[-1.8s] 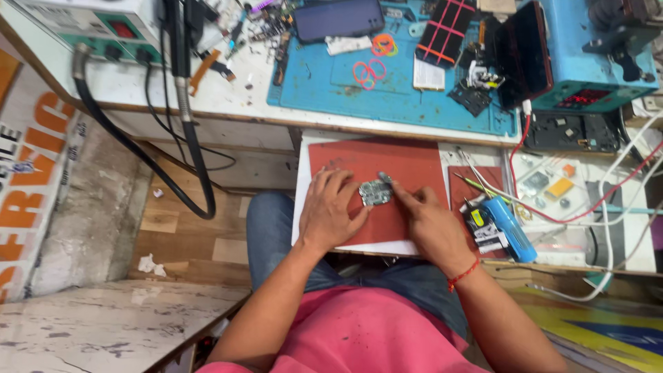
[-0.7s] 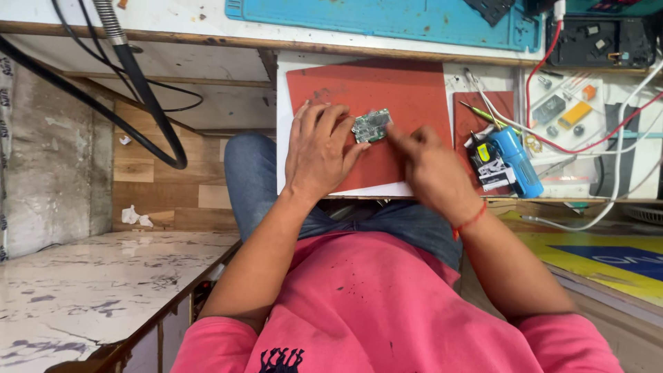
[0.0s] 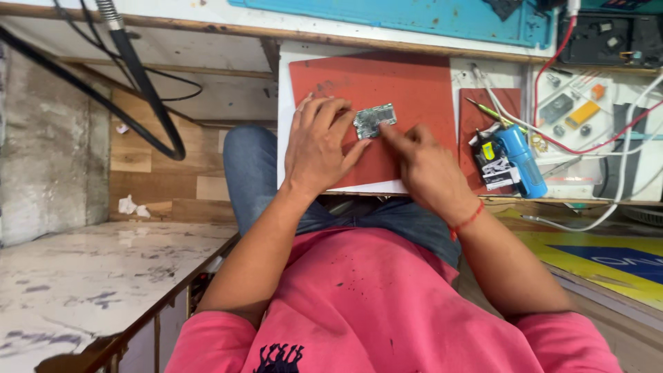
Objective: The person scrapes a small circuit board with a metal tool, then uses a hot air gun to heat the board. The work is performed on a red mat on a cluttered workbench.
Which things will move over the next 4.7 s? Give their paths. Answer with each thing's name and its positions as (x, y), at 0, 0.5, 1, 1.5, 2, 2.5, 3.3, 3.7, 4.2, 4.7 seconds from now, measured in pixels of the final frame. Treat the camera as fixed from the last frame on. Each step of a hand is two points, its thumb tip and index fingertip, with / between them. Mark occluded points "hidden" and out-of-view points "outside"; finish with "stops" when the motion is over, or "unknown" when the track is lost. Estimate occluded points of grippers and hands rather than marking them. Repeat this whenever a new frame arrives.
purple and teal toothbrush: (376, 121) (383, 131) (386, 113) (391, 106) (392, 100) (378, 99) (383, 106) (386, 106) (387, 110) (379, 115)
right hand: (411, 157)/(386, 128) (409, 156)/(385, 119) (412, 153)/(392, 115) (420, 152)/(400, 118) (415, 142)/(400, 111) (406, 144)/(385, 109) (414, 147)/(394, 116) (410, 142)/(396, 112) (410, 147)/(395, 117) (402, 151)/(387, 123)

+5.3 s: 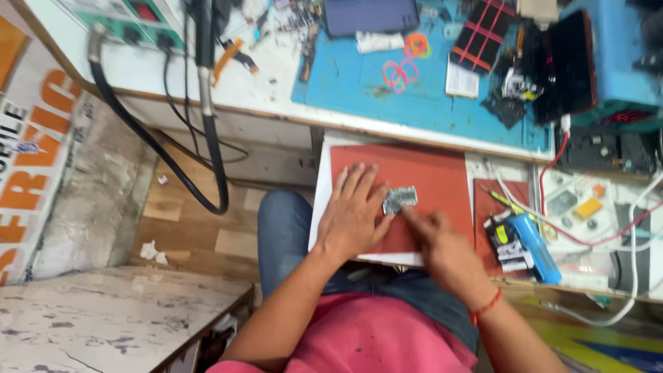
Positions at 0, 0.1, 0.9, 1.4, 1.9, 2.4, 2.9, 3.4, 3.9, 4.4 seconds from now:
purple and teal toothbrush: (401, 205) (405, 204) (409, 198) (407, 197) (412, 196) (419, 194) (412, 194) (405, 197) (406, 203) (405, 207)
left hand: (392, 214)/(388, 178) (391, 217)/(385, 188) (391, 225)/(382, 200) (392, 225)/(382, 200) (389, 223)/(380, 197) (392, 222)/(385, 196) (390, 222)/(381, 196) (390, 220)/(383, 192) stops
right hand: (422, 223)/(408, 193) (426, 235)/(411, 207) (427, 235)/(410, 210) (431, 236)/(412, 208) (429, 235)/(414, 210) (432, 233)/(415, 204) (430, 235)/(411, 206) (423, 228)/(407, 200) (428, 231)/(409, 201) (430, 236)/(409, 205)

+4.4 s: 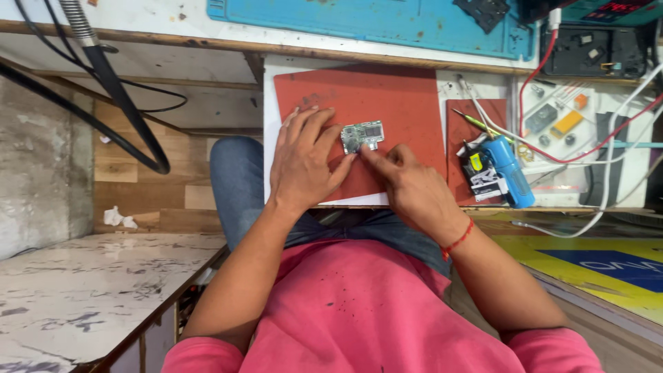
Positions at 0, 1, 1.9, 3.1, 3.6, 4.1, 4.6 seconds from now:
purple and teal toothbrush: (357, 145) (353, 154) (449, 132) stops
left hand: (350, 158)/(337, 128) (352, 159)/(336, 129) outside (322, 152)/(318, 138) (328, 161)/(318, 144) stops
right hand: (395, 173)/(370, 140) (397, 174)/(373, 142) (421, 168)/(433, 147) (392, 152)/(402, 119) (391, 146)/(385, 117) stops

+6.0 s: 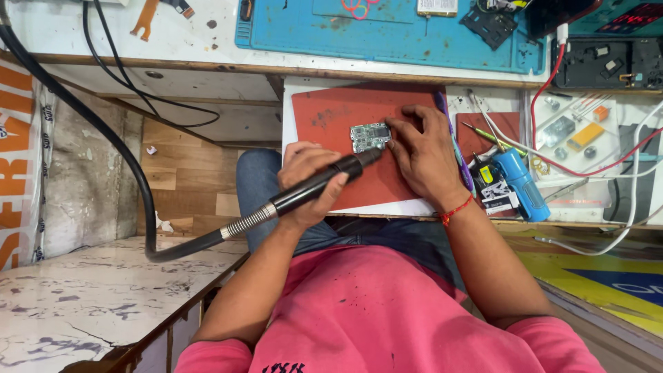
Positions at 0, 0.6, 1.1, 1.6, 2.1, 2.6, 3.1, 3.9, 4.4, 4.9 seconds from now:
black hot air gun with hose: (319, 183) (307, 177) (319, 178) (317, 182) (313, 185) (309, 180) stops

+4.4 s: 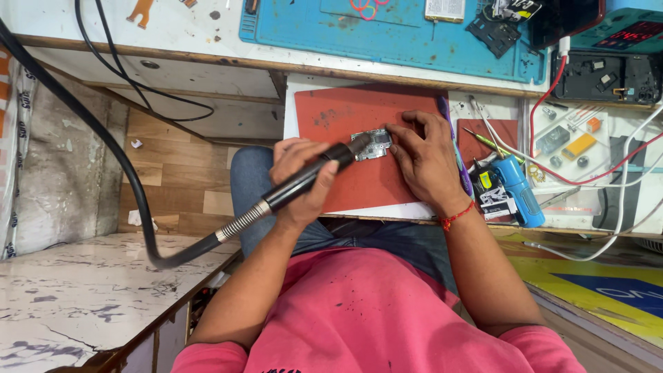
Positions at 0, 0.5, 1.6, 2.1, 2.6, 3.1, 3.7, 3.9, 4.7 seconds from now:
black hot air gun with hose: (310, 176) (308, 175) (308, 172) (309, 175) (313, 187) (309, 184) (307, 193) (297, 184) (303, 177)
left hand: (341, 169)/(330, 151) (338, 169)/(329, 153) (339, 166)/(329, 150) (340, 166)/(329, 150) (337, 172)/(329, 157) (331, 166)/(322, 152) (328, 177)/(321, 162) (325, 171)/(318, 157) (333, 168)/(322, 152)

